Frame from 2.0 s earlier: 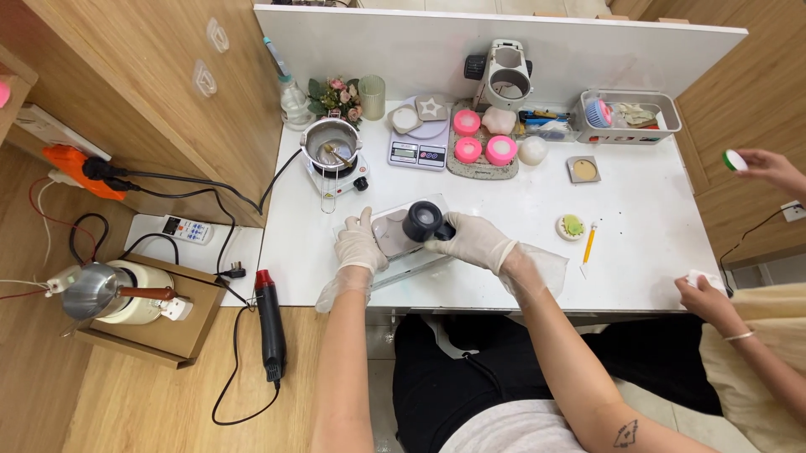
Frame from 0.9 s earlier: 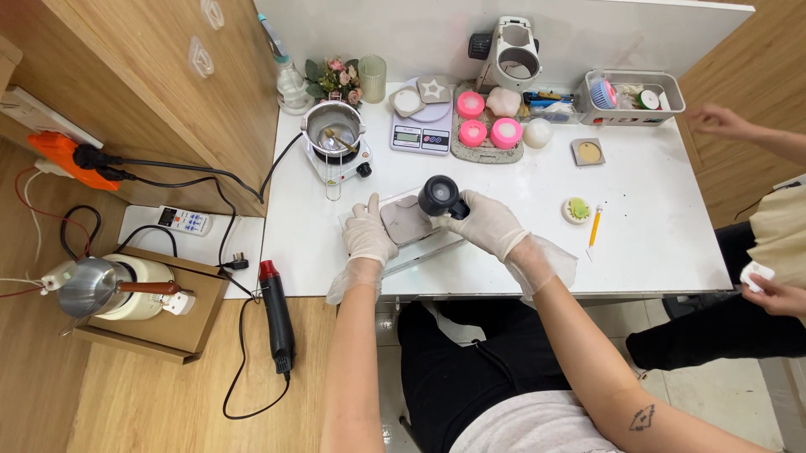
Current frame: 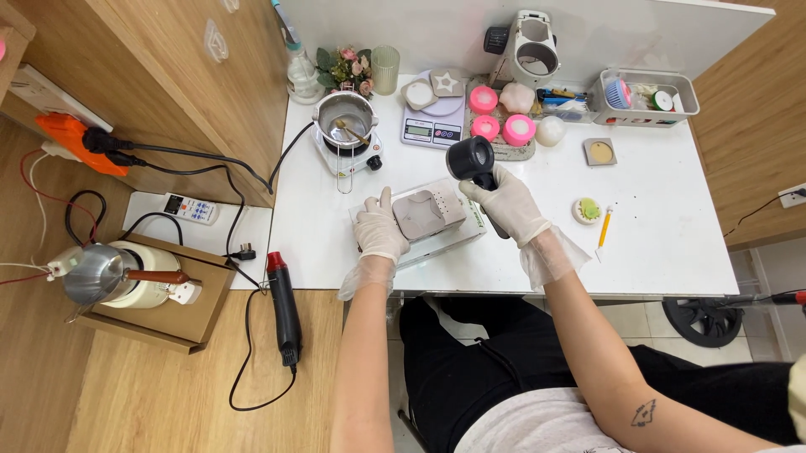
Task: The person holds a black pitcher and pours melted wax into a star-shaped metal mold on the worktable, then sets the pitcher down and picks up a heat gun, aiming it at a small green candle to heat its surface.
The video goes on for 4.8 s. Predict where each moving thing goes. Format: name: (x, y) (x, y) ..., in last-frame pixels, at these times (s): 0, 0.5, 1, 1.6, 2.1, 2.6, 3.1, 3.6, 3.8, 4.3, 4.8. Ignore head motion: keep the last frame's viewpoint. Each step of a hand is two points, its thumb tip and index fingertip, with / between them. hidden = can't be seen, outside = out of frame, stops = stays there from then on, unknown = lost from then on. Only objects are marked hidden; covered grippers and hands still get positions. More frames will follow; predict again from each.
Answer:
black handheld pitcher-like device with round head: (477, 167) (459, 178) (443, 191) (454, 188) (437, 201) (429, 206) (430, 198) (464, 177) (456, 197) (471, 183) (464, 194)
right hand: (462, 187)/(469, 178) (452, 203)/(457, 191) (441, 216)/(450, 200) (446, 211)/(462, 197) (436, 222)/(449, 204) (432, 227)/(444, 213) (433, 224)/(439, 207) (458, 204)/(472, 197) (454, 220)/(465, 209) (467, 208)/(481, 198) (467, 215)/(469, 206)

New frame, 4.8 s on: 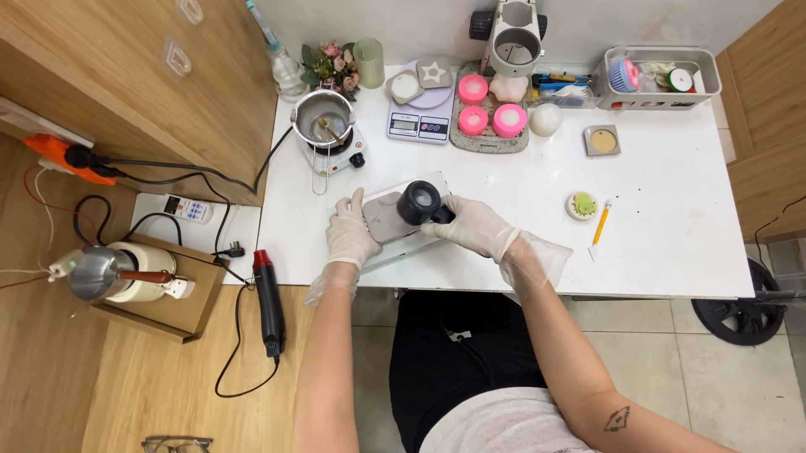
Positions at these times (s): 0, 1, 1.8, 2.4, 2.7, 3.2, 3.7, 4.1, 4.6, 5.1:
black handheld pitcher-like device with round head: (426, 205) (503, 158) (507, 125) (503, 102) (505, 107) (494, 170) (491, 201) stops
gray square mold with star cavity: (388, 216) (373, 221) (371, 231) (366, 235) (366, 235) (366, 235) (366, 235) (366, 235) (377, 201) (397, 135)
left hand: (377, 250)/(357, 188) (375, 251)/(352, 189) (372, 254)/(349, 191) (363, 271)/(323, 210) unknown
right hand: (425, 228)/(433, 216) (490, 187)/(457, 168) (493, 167)/(469, 158) (490, 148)/(470, 139) (490, 151)/(476, 140) (490, 200)/(495, 203) (489, 223)/(498, 222) (491, 230)/(505, 228) stops

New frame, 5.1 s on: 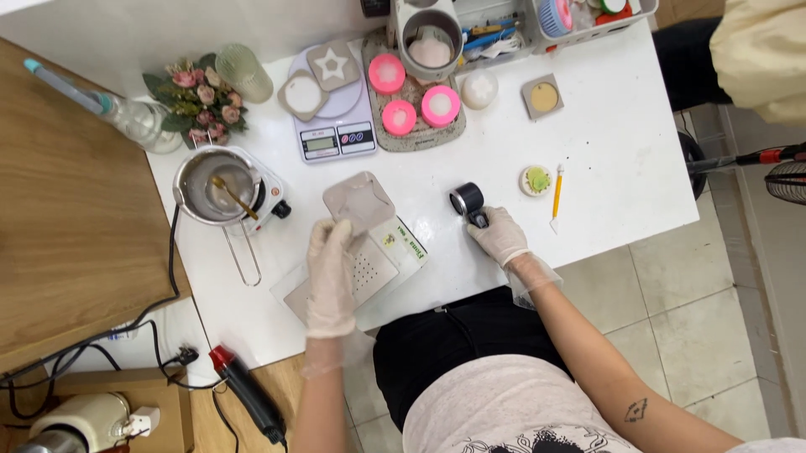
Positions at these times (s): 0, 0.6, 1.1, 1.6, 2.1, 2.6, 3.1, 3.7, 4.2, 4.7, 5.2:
black handheld pitcher-like device with round head: (471, 206) (472, 208) (472, 209) (469, 208) (474, 206) (481, 222) stops
gray square mold with star cavity: (359, 204) (353, 105) (335, 81) (327, 88) (327, 99) stops
small green and white candle: (536, 180) (536, 180) (536, 180) (536, 180) (536, 180) (536, 180) (536, 180) (434, 232) (354, 306) (336, 303) (336, 303)
black heat gun with red nozzle: (249, 394) (249, 394) (249, 394) (249, 394) (249, 394) (249, 394) (249, 394) (249, 394) (249, 394) (265, 368) outside
left hand: (343, 225)/(347, 226) (341, 125)/(341, 126) (329, 107)/(329, 110) (321, 126)/(324, 124) (316, 142)/(324, 145) (319, 187)/(333, 174) (283, 303)/(288, 284) (307, 378)/(310, 357) outside/(282, 426) (295, 400)/(273, 416) outside
right hand: (467, 227)/(479, 215) (465, 231)/(477, 219) (465, 232)/(479, 220) (464, 231)/(479, 219) (465, 232)/(481, 215) (503, 207)/(522, 189) (514, 189)/(544, 165) (429, 244)/(423, 202) (358, 329)/(336, 285) (307, 419)/(272, 385) outside

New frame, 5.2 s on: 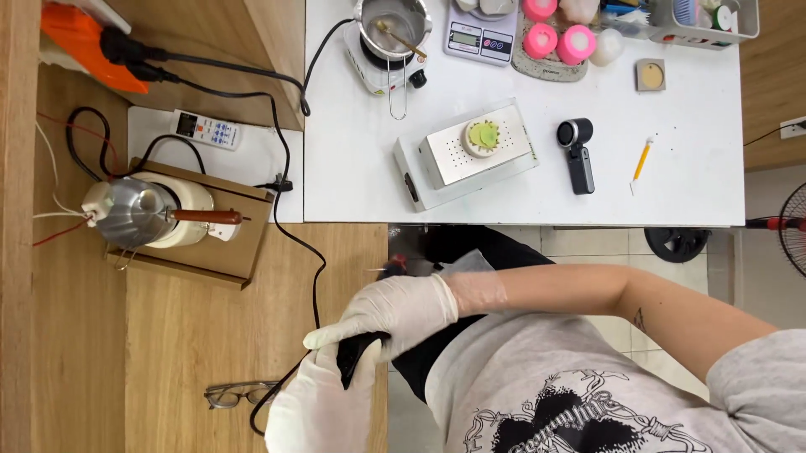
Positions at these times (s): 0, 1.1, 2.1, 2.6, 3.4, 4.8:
black heat gun with red nozzle: (365, 330) (731, 37) (653, 10) (606, 20) (593, 15) (599, 18)
left hand: (369, 349)/(324, 341) (497, 112)/(465, 101) (411, 80)/(352, 54) (406, 126)/(325, 121) (411, 126)/(331, 117) (423, 120)/(335, 108)
right hand: (374, 360)/(305, 342) outside/(736, 15) (726, 14)/outside (655, 7)/outside (641, 2)/outside (644, 4)/outside

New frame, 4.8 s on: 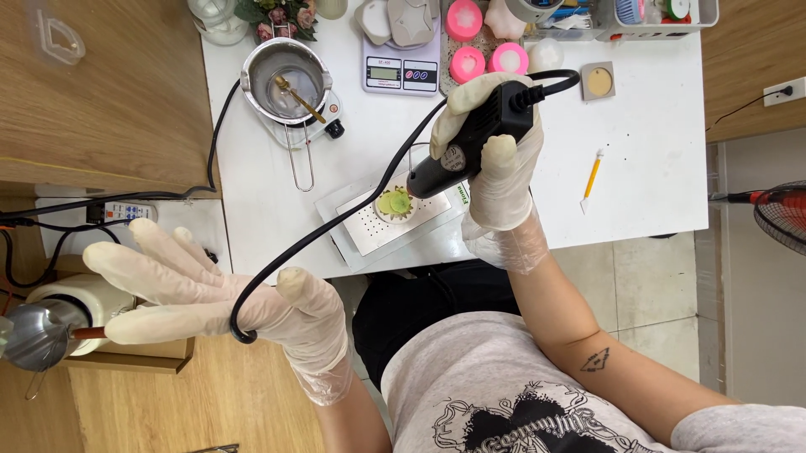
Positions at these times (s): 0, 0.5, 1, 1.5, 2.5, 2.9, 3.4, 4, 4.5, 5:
black heat gun with red nozzle: (471, 140) (472, 144) (455, 179) (466, 172) (469, 162) stops
left hand: (285, 265)/(157, 296) (271, 239)/(138, 237) (303, 157)/(190, 80) (299, 124)/(224, 63) (249, 229)/(257, 198) (244, 219)/(254, 188) stops
right hand: (503, 152)/(466, 98) (508, 162)/(468, 105) (527, 150)/(477, 124) (543, 152)/(488, 117) (496, 176)/(469, 120) (507, 179)/(481, 127) (513, 173)/(480, 126) (520, 174)/(479, 127) (522, 178)/(480, 129) (520, 182)/(482, 131)

